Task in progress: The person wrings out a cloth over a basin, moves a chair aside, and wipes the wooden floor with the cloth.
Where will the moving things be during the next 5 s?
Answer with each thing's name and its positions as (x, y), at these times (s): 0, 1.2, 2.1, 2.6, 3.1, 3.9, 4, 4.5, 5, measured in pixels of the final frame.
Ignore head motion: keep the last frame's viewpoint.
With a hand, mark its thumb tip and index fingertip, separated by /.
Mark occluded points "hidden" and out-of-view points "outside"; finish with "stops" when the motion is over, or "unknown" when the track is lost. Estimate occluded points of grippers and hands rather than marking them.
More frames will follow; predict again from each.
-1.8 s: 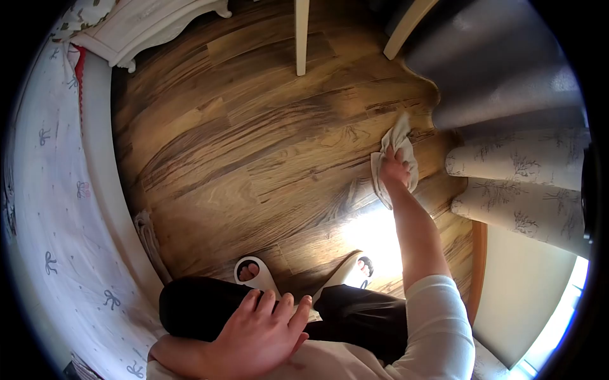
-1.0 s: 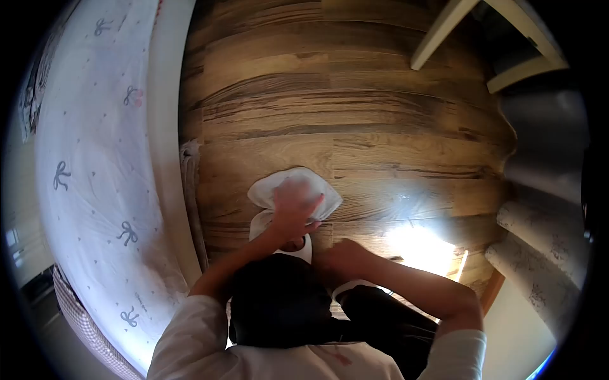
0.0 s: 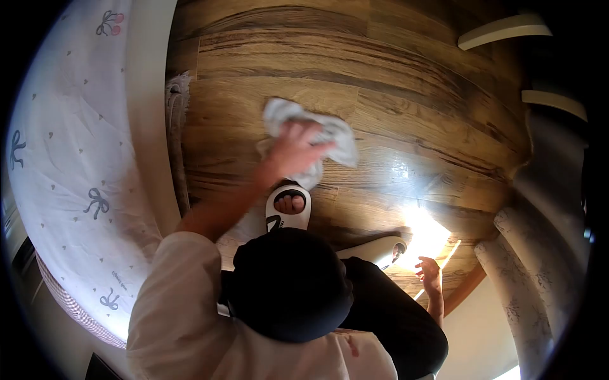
white cloth: (308, 141) (312, 38) (391, 149) (382, 50) (397, 178) (421, 223) (422, 220) (432, 190) (463, 244)
left hand: (318, 155)/(333, 147) (360, 57)/(366, 36) (393, 197)/(410, 191) (406, 63)/(406, 45) (380, 181)/(402, 182) (407, 203)/(413, 202) (412, 180)/(415, 172) (434, 311)/(451, 288) (443, 299)/(453, 281)
right hand: (422, 263)/(419, 258) (424, 277)/(419, 275) (421, 281)/(415, 276) (424, 276)/(416, 271) (434, 288)/(427, 278) (417, 268)/(429, 258) (401, 257)/(425, 239) (436, 184)/(447, 168) (479, 242)/(485, 243)

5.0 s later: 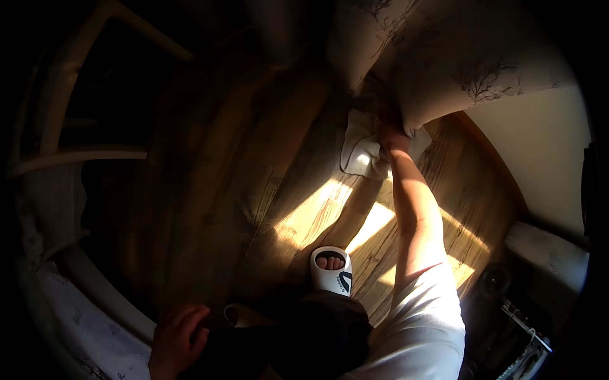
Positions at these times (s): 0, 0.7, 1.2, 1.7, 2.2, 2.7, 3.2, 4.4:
white cloth: (376, 141) (400, 179) (374, 150) (433, 202) (394, 173) (430, 210) (258, 225) (264, 231)
left hand: (206, 334)/(204, 313) (202, 318)/(205, 301) (210, 298)/(210, 286) (214, 292)/(214, 281) (222, 289)/(222, 279) (211, 314)/(210, 301) (215, 332)/(213, 306) (210, 350)/(206, 328)
right hand: (379, 112)/(388, 97) (361, 139)/(378, 122) (370, 104)/(379, 89) (443, 188)/(461, 195) (390, 134)/(403, 117) (450, 205)/(461, 212) (244, 231)/(235, 206) (261, 230)/(248, 211)

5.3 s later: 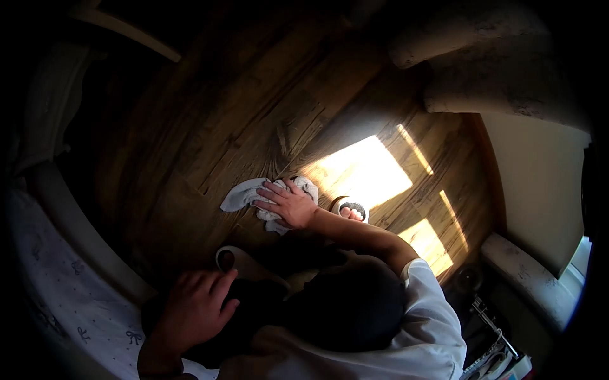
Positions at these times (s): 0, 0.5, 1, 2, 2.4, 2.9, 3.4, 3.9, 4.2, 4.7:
white cloth: (276, 200) (350, 122) (298, 146) (324, 97) (271, 203) (280, 137) (218, 186) (261, 121) (207, 190) (221, 171)
left hand: (234, 304)/(231, 272) (228, 298)/(225, 267) (233, 293)/(229, 262) (223, 309)/(219, 280) (229, 298)/(228, 272) (238, 320)/(235, 292) (223, 311)/(221, 287) (200, 327)/(196, 297) (172, 343)/(169, 315) (227, 378)/(216, 361)
right hand: (279, 220)/(258, 200) (333, 126)/(351, 103) (302, 157)/(293, 135) (316, 96)/(333, 70) (278, 223)/(256, 214) (280, 142)/(268, 120) (222, 209)/(202, 198) (236, 121)/(242, 100) (212, 212)/(192, 202) (227, 182)/(205, 175)

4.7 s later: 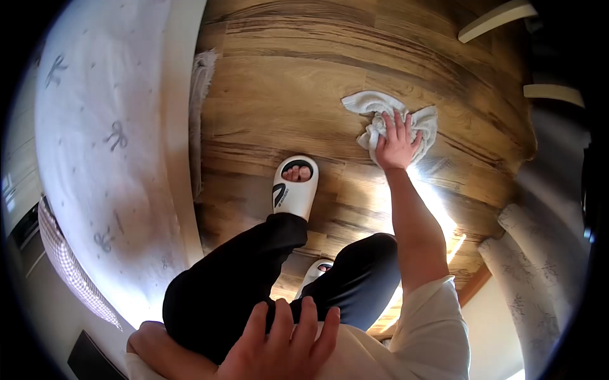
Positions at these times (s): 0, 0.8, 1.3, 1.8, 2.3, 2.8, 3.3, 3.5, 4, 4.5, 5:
white cloth: (396, 127) (412, 164) (385, 139) (369, 181) (378, 121) (313, 173) (275, 119) (292, 130) (230, 129) (226, 112) (248, 129)
left hand: (314, 336)/(326, 312) (271, 351)/(283, 328) (263, 353)/(271, 333) (251, 350)/(261, 330) (237, 342)/(243, 316) (218, 297)/(227, 281) (210, 284)/(217, 267) (208, 279)/(214, 261) (196, 263)/(201, 244) (205, 269)/(211, 250) (198, 276)/(206, 256)
right hand: (383, 135)/(385, 113) (392, 148)/(414, 141) (374, 145)/(382, 123) (349, 211)/(340, 187) (361, 120)/(373, 92) (327, 186)/(305, 167) (270, 156)/(258, 131) (288, 140)/(286, 112) (232, 158)/(221, 143) (214, 142)/(207, 118) (243, 137)/(241, 109)

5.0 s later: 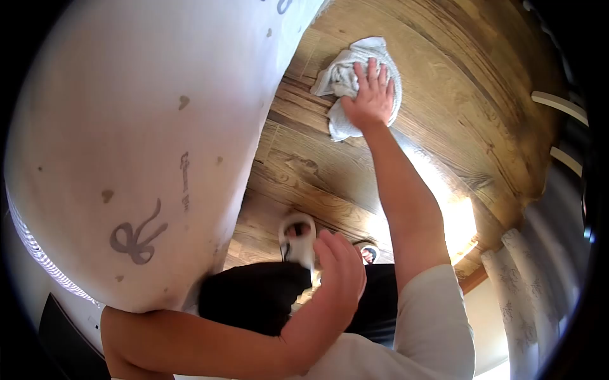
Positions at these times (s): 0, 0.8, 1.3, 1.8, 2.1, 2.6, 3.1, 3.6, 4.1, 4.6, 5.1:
white cloth: (358, 87) (304, 182) (338, 133) (357, 155) (284, 155) (366, 134) (324, 186) (329, 185) (358, 145) (421, 249) (363, 175)
left hand: (331, 282)/(347, 251) (313, 295)/(329, 278) (309, 291)/(326, 277) (303, 296)/(319, 282) (302, 293)/(316, 280) (300, 292)/(315, 277) (297, 300)/(311, 284) (301, 297)/(313, 282) (288, 294)/(305, 277) (297, 298)/(312, 282) (299, 293)/(313, 278)
right hand: (348, 94)/(358, 62) (306, 209)/(299, 187) (314, 144)/(318, 117) (341, 150)/(355, 128) (270, 184)/(261, 165) (356, 132)/(362, 110) (323, 194)/(317, 177) (314, 200)/(313, 178) (351, 144)/(360, 121) (423, 249)/(425, 257) (341, 179)/(357, 157)

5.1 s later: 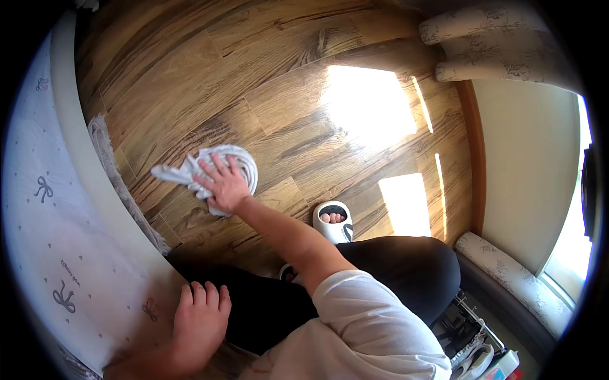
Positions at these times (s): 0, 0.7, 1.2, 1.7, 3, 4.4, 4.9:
white cloth: (217, 177) (391, 183) (228, 160) (245, 142) (374, 136) (418, 132) (346, 88)
left hand: (217, 310)/(220, 290) (228, 316)/(236, 303) (225, 312)/(232, 297) (216, 308)/(223, 291) (213, 269)/(219, 247) (402, 161)/(413, 138) (345, 99)/(347, 81)
right hand: (206, 199)/(195, 175) (380, 175)/(390, 179) (219, 175)/(208, 155) (251, 147)/(243, 125) (370, 141)/(375, 126) (468, 309)/(475, 285) (488, 286)/(486, 268)

